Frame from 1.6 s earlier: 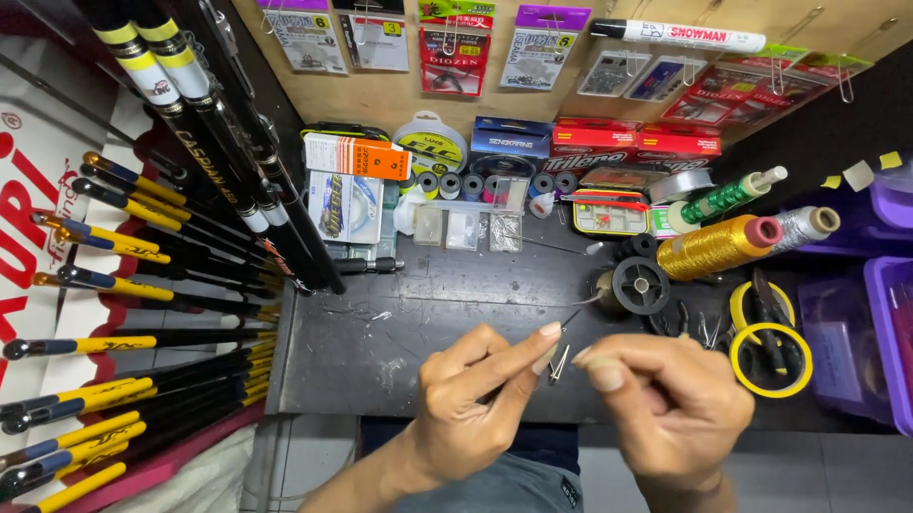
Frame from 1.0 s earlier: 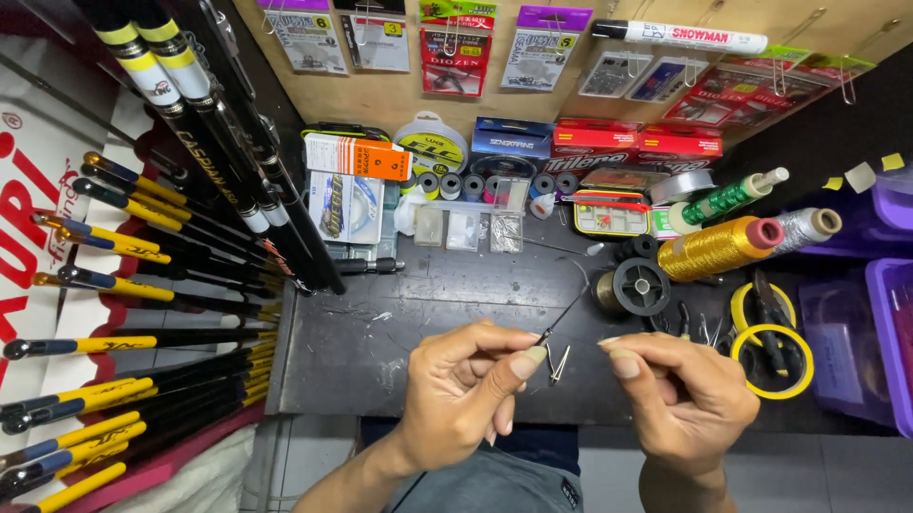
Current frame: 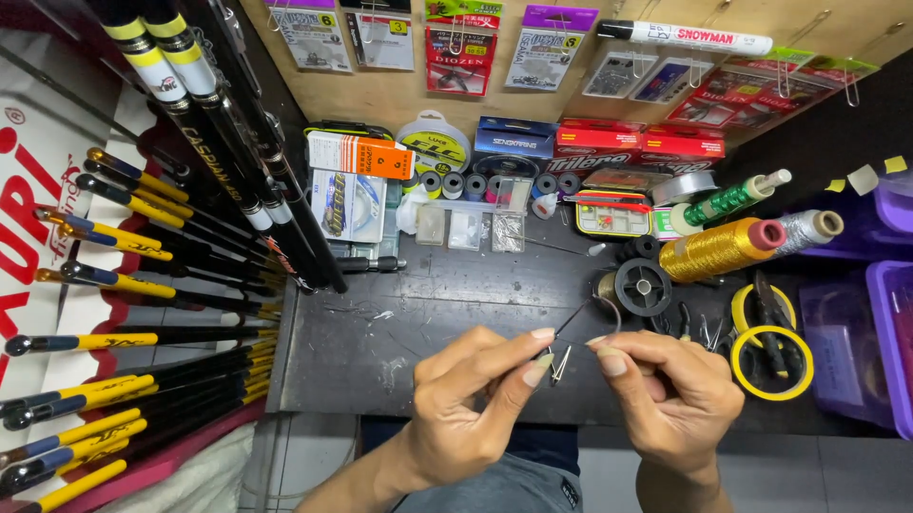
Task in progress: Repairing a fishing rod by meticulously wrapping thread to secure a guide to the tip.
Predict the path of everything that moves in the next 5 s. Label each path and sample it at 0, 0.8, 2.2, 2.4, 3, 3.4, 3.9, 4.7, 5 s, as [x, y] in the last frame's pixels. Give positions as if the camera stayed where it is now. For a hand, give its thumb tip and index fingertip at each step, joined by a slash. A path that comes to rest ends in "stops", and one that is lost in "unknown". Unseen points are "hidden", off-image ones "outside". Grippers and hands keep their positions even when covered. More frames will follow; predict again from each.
left hand: [537, 365]/[544, 335] [534, 370]/[552, 334] [532, 368]/[544, 343] [524, 368]/[539, 339] [524, 368]/[537, 335] [525, 372]/[541, 341] [539, 381]/[533, 363] [532, 375]/[538, 347] [528, 371]/[537, 342]
right hand: [609, 348]/[603, 345] [605, 345]/[599, 342] [593, 359]/[588, 358] [590, 368]/[586, 367] [576, 368]/[571, 363] [579, 360]/[572, 353] stops

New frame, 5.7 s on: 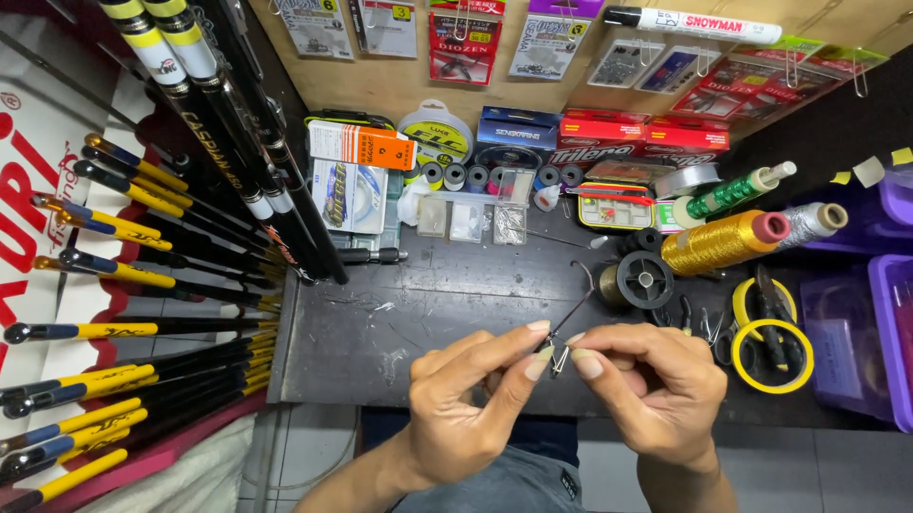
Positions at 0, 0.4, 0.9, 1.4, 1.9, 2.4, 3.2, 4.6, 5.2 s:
left hand: [538, 361]/[542, 328] [540, 363]/[537, 326] [541, 361]/[538, 328] [539, 368]/[544, 335] [539, 376]/[544, 332] [537, 368]/[543, 341] [519, 361]/[535, 335] [516, 365]/[540, 334] [547, 372]/[542, 328]

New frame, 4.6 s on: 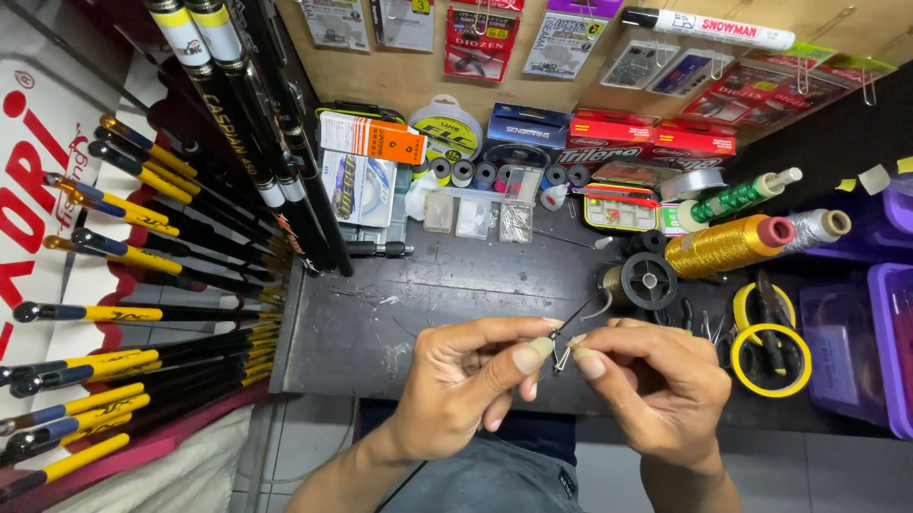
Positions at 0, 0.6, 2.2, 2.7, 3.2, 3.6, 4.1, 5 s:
thin black fishing rod tip with guide and cord end: [556, 332] [553, 330] [477, 288] [475, 288] [461, 281] [436, 275] [427, 275] [429, 268]
left hand: [530, 354]/[554, 325] [562, 362]/[557, 319] [496, 300]/[499, 288] [499, 299]/[498, 287] [483, 291]/[482, 279] [462, 283]/[461, 272] [450, 284]/[450, 273] [451, 277]/[454, 262]

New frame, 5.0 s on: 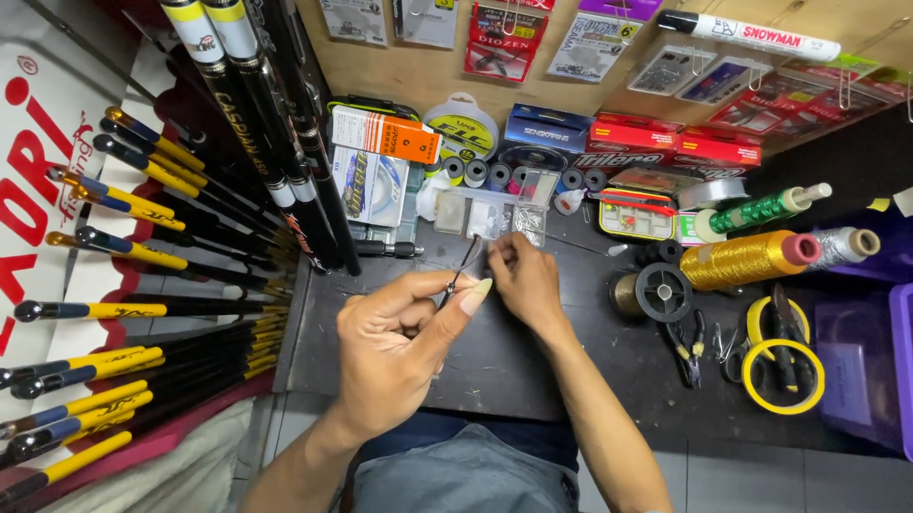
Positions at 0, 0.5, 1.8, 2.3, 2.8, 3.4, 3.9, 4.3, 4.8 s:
thin black fishing rod tip with guide and cord end: [451, 288] [456, 284] [519, 316] [520, 322] [508, 315] [482, 300] [481, 296] [505, 303] [526, 319]
short thin strand of line: hidden hidden [560, 344] [546, 342] hidden hidden hidden [529, 251] [593, 337]
left hand: [473, 298]/[477, 282] [479, 295]/[479, 279] [538, 331]/[537, 314] [536, 336]/[535, 322] [529, 328]/[526, 318] [501, 310]/[500, 300] [499, 307]/[498, 297] [524, 316]/[519, 306] [545, 335]/[541, 324]
right hand: [492, 249]/[496, 253] [497, 247]/[500, 251] [575, 358]/[583, 348] [567, 363]/[575, 353] [607, 337]/[611, 331] [499, 248]/[501, 254] [495, 248]/[497, 252] [538, 265]/[540, 265] [621, 361]/[626, 354]

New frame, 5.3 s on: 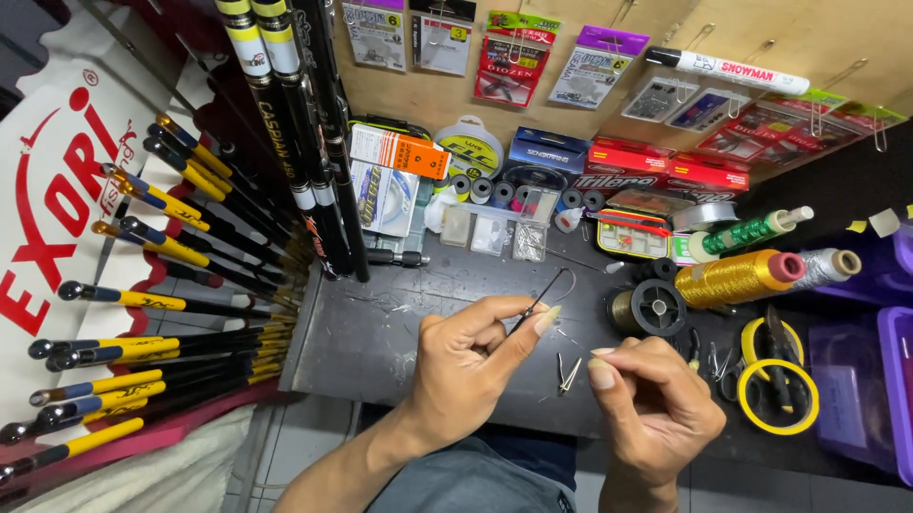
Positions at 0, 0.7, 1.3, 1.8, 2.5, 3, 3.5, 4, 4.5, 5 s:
thin black fishing rod tip with guide and cord end: [528, 312] [533, 312] [533, 311] [537, 312] [536, 313] [542, 312] [530, 299] [485, 273] [488, 273] [522, 283]
short thin strand of line: [571, 339] [576, 347] [575, 349] [572, 341] [561, 330] [565, 335] hidden hidden hidden [535, 263]
left hand: [544, 325]/[542, 313] [549, 325]/[545, 318] [552, 330]/[543, 299] [536, 336]/[524, 280] [535, 336]/[523, 280] [538, 337]/[526, 281] [520, 332]/[506, 276] [471, 309]/[468, 300] [471, 310]/[472, 298] [502, 318]/[504, 313]
right hand: [596, 363]/[600, 354] [600, 370]/[604, 361] [599, 372]/[602, 363] [588, 359]/[600, 351] [576, 351]/[587, 343] [578, 355]/[589, 346] [585, 307]/[583, 307] [504, 263]/[503, 265] [496, 259]/[505, 269] [548, 280]/[547, 279]

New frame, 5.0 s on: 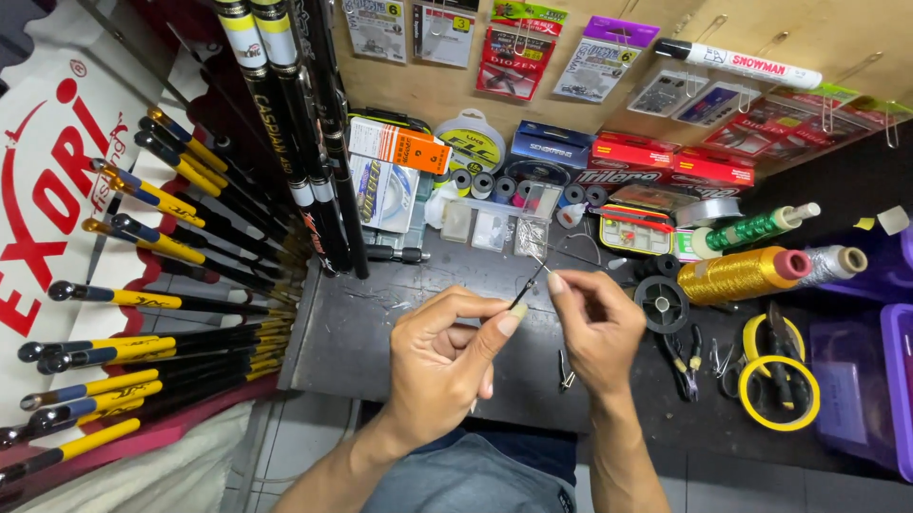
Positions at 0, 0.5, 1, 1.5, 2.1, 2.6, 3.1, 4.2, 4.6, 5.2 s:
thin black fishing rod tip with guide and cord end: [529, 285] [545, 299] [545, 301] [533, 294] [498, 277] [521, 281] [546, 298] [537, 295] [525, 285] [528, 280]
short thin strand of line: [541, 262] [565, 325] [564, 325] [566, 287] [536, 266] [516, 252] [566, 326] hidden hidden hidden
left hand: [509, 321]/[511, 316] [523, 337]/[524, 331] [523, 337]/[525, 331] [512, 331]/[514, 325] [479, 317]/[483, 308] [502, 320]/[505, 315] [527, 334]/[526, 332] [514, 331]/[518, 329] [504, 321]/[509, 313] [520, 309]/[516, 294]
right hand: [554, 280]/[552, 279] [587, 351]/[598, 340] [584, 350]/[594, 339] [588, 311]/[587, 310] [501, 259]/[500, 258] [530, 270]/[531, 267] [585, 347]/[595, 339] [586, 284]/[591, 285] [525, 269]/[535, 281] [519, 269]/[532, 281]

